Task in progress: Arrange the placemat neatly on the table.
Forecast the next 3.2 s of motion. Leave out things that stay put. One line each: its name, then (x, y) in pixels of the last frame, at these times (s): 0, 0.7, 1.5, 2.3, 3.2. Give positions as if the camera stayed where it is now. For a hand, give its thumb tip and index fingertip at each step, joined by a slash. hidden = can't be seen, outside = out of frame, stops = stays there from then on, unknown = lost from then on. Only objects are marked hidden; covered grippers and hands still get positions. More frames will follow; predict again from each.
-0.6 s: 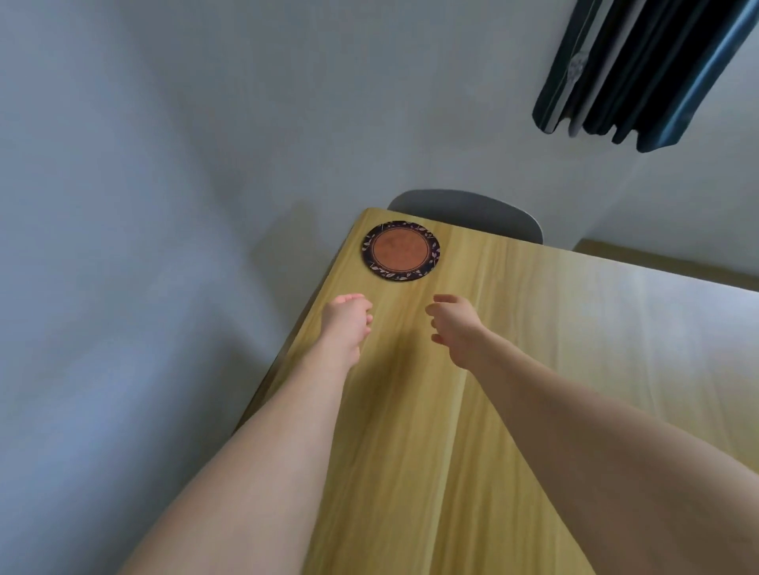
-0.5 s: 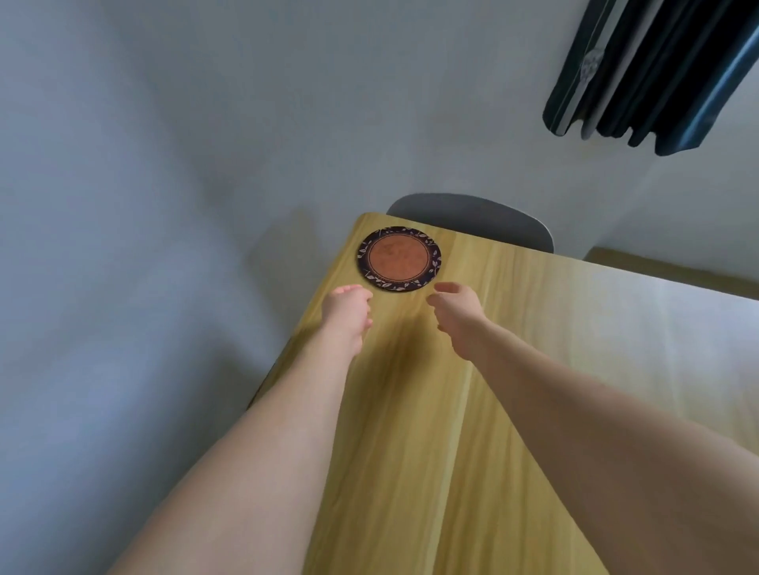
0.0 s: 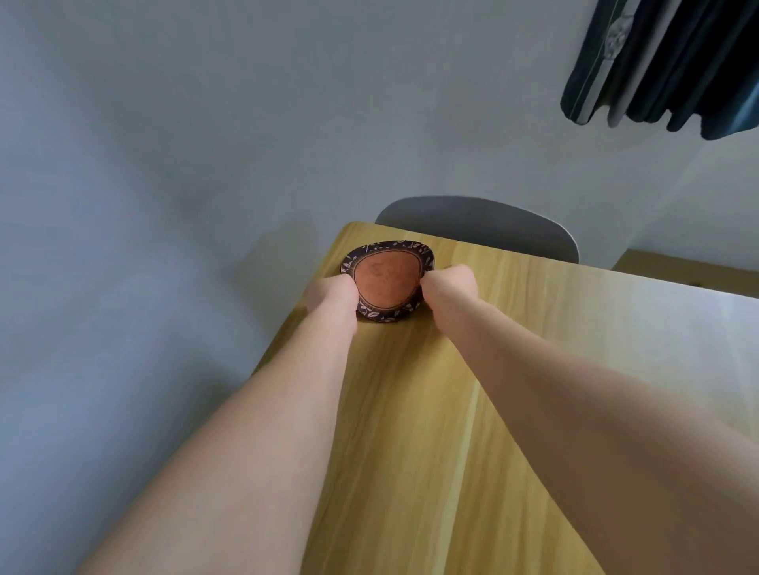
orange round placemat with dark floral border: (388, 280) (496, 430) outside outside outside
left hand: (348, 289)/(345, 289) (411, 432)/(418, 433) outside outside outside
right hand: (429, 285)/(430, 279) (603, 478)/(573, 453) outside outside outside

